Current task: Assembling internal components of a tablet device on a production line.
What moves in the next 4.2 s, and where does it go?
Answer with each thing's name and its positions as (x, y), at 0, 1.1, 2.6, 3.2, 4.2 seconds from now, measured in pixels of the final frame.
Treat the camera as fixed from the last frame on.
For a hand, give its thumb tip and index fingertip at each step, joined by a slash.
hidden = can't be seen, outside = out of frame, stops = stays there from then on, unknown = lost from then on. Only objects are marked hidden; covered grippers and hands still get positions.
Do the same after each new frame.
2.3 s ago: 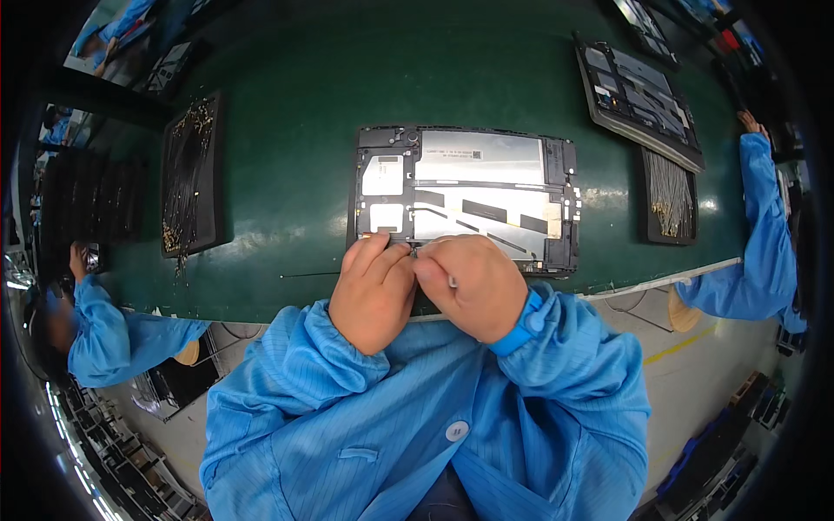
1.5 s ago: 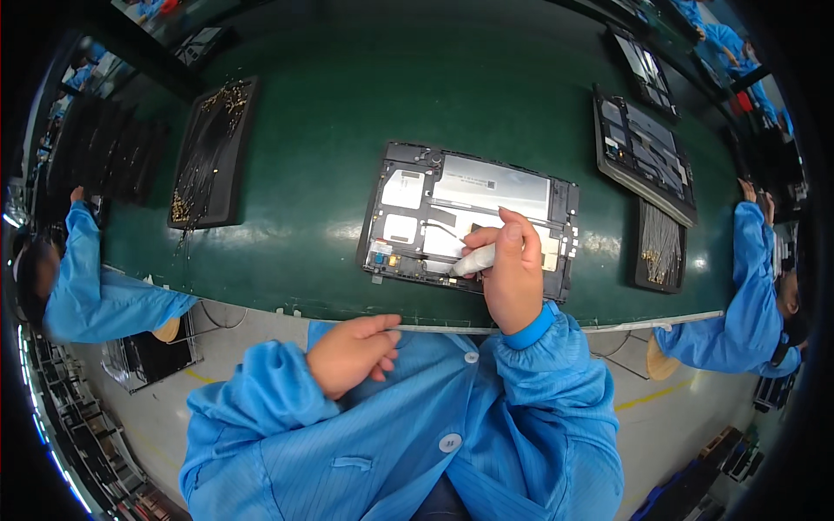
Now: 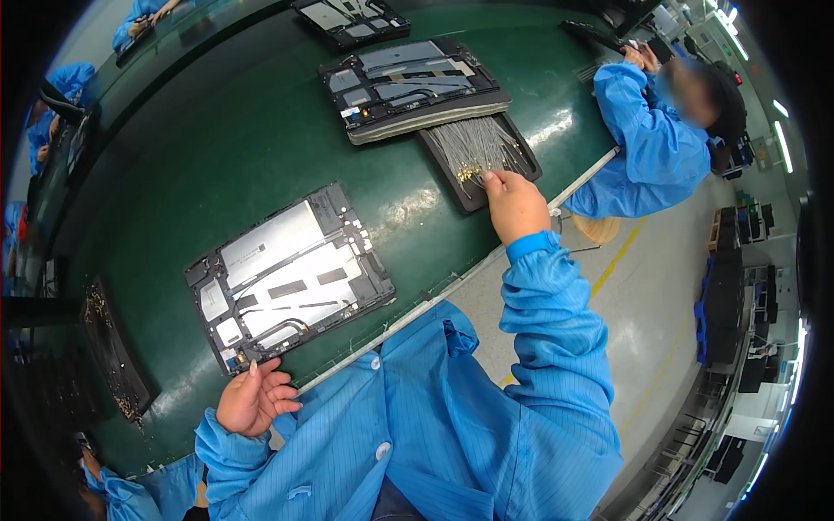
open tablet chassis: (289, 277) (289, 277) (289, 277) (289, 277) (210, 229)
small white pointed tool: hidden (390, 321) (365, 304) (349, 310) (303, 302)
left hand: (248, 366)/(278, 362) (329, 334)/(326, 324) (329, 334)/(329, 320) (330, 332)/(330, 320) (217, 278)/(231, 270)
right hand: (494, 176)/(498, 179) (369, 279)/(366, 271) (386, 290)/(381, 266) (350, 305)/(349, 289) (261, 257)/(273, 279)

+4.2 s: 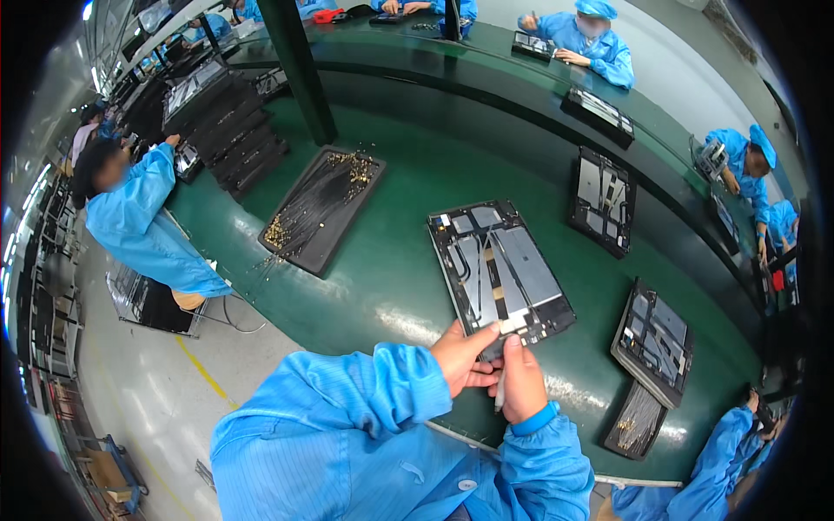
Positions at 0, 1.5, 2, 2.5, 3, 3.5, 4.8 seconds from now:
open tablet chassis: (499, 274) (391, 102) stops
open tablet chassis: (603, 199) (559, 243) (506, 334) stops
small white pointed tool: (500, 389) hidden (582, 391) (538, 420) (468, 418) (467, 428) (487, 367)
left hand: (493, 321)/(493, 320) (491, 196)/(502, 201) (360, 203)/(347, 193) (303, 192)/(294, 192) (378, 360)/(389, 348) (407, 384)/(419, 369) (452, 363)/(460, 356)
right hand: (519, 343)/(499, 355) (561, 385)/(570, 377) (584, 381)/(595, 374) (534, 402)/(545, 395) (457, 404)/(467, 388) (448, 419)/(442, 418) (508, 363)/(513, 354)

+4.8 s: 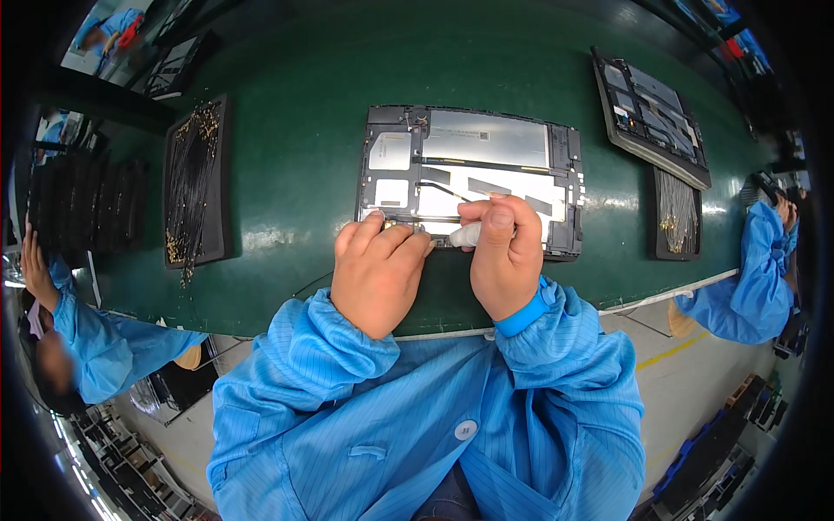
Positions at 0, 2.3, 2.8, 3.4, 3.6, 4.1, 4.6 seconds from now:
small white pointed tool: (465, 236) (455, 215) (459, 231) (573, 247) (605, 253) (669, 265) (561, 314)
thin black antenna cable: (318, 280) (381, 257) (418, 231) hidden hidden hidden hidden
thin gray antenna cable: hidden hidden hidden hidden hidden (662, 230) (403, 266)
left hand: (422, 253)/(425, 239) (388, 264)/(391, 250) (416, 255)/(424, 258) (361, 234)/(398, 247) (353, 231)/(396, 248) (427, 300)/(428, 279) (501, 288)/(510, 276)
right hand: (488, 216)/(488, 200) (486, 173)/(477, 163) (426, 190)/(427, 166) (641, 194)/(638, 190) (655, 230)/(656, 232) (654, 256)/(648, 254) (556, 266)/(539, 264)

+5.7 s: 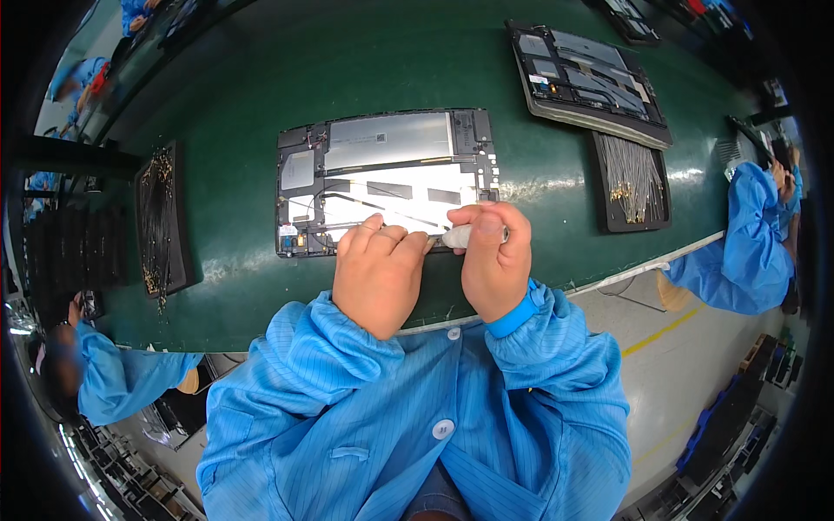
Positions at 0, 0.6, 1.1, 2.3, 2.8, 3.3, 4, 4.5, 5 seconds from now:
open tablet chassis: (387, 181) (387, 181) (352, 132) (152, 111) stops
open tablet chassis on foam pad: (586, 81) (586, 81) (586, 81) (584, 42) (370, 178) stops
small white pointed tool: (460, 237) (533, 252) (436, 246) hidden hidden (408, 289) (404, 283) (360, 277) (403, 263)
thin black antenna cable: hidden hidden hidden hidden hidden hidden hidden (228, 292) (242, 283)
left hand: (417, 253)/(420, 238) (269, 218)/(260, 212) (366, 185)/(386, 186) (517, 45)/(517, 59) (273, 222)/(287, 227) (164, 231)/(162, 235) (193, 243)/(184, 226) (334, 307)/(324, 256) (326, 257)/(324, 244)
right hand: (478, 220)/(478, 209) (528, 200)/(527, 190) (414, 186)/(410, 207) (521, 259)/(528, 254) (452, 303)/(451, 288) (386, 285)/(392, 267) (377, 279)/(385, 262) (329, 284)/(325, 278) (376, 210)/(394, 192)

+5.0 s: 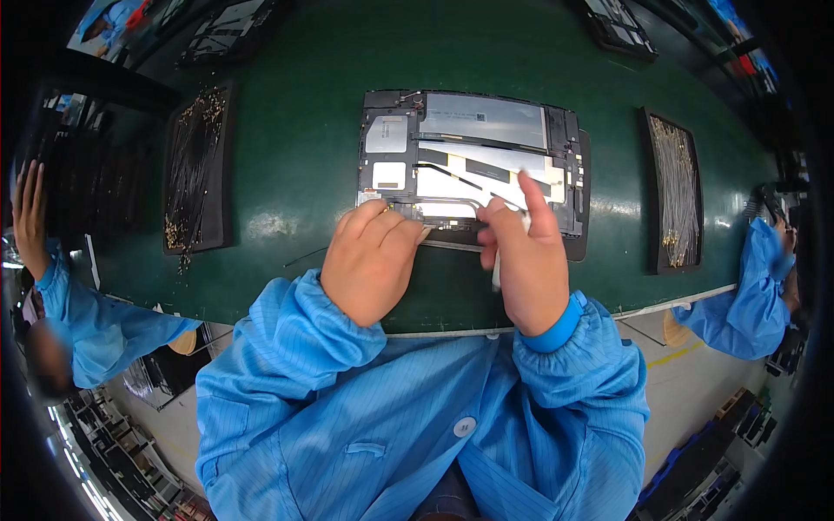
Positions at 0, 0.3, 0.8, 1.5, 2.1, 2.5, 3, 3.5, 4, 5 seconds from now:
small white pointed tool: (499, 264) (469, 222) (465, 218) (462, 198) (469, 202) (430, 179) hidden hidden hidden (559, 229)
thin black antenna cable: (310, 254) (313, 248) (313, 240) (365, 237) (409, 249) hidden hidden hidden (411, 143) (411, 143)
thin gray antenna cable: hidden hidden hidden hidden hidden hidden hidden hidden (507, 323) (511, 227)
left hand: (414, 242)/(420, 228) (415, 234)/(418, 222) (415, 237)/(419, 223) (387, 249)/(394, 253) (422, 265)/(429, 277) (427, 235)/(431, 253) (411, 205)/(436, 243) (444, 235)/(447, 258) (513, 341)/(535, 321) (498, 233)/(503, 228)
right hand: (492, 207)/(496, 191) (494, 202)/(502, 172) (483, 211)/(491, 183) (476, 160)/(465, 156) (488, 159)/(477, 148) (412, 192)/(418, 173) (667, 203)/(672, 206) (682, 245)/(681, 247) (547, 332)/(534, 332) (598, 205)/(585, 185)

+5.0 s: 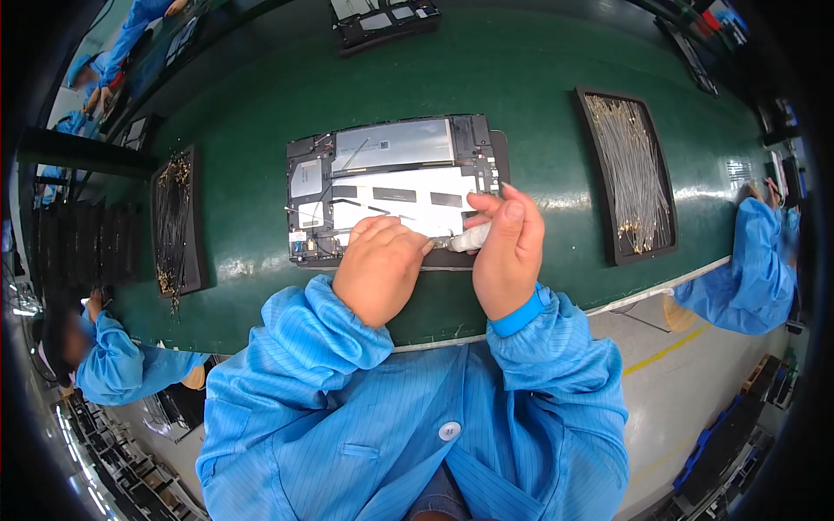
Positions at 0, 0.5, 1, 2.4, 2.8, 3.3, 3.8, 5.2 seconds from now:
open tablet chassis on foam pad: (395, 189) (395, 189) (395, 189) (222, 109) (197, 96) (176, 110) stops
open tablet chassis: (382, 18) (382, 18) (382, 18) (382, 18) (382, 18) (272, 6) (323, 159) (383, 200)
small white pointed tool: (470, 238) (460, 237) (519, 235) hidden hidden hidden hidden hidden
left hand: (420, 251)/(422, 245) (420, 255)/(426, 246) (293, 194)/(288, 188) (190, 140)/(202, 129) (203, 97)/(224, 119) (259, 63)/(264, 77) (253, 146)/(282, 139) (195, 214)/(192, 218)
right hand: (506, 206)/(499, 187) (473, 218)/(473, 208) (530, 180)/(532, 169) (473, 227)/(471, 216) (477, 236)/(472, 224) (476, 235)/(474, 222) (434, 297)/(433, 288) (399, 283)/(408, 281)

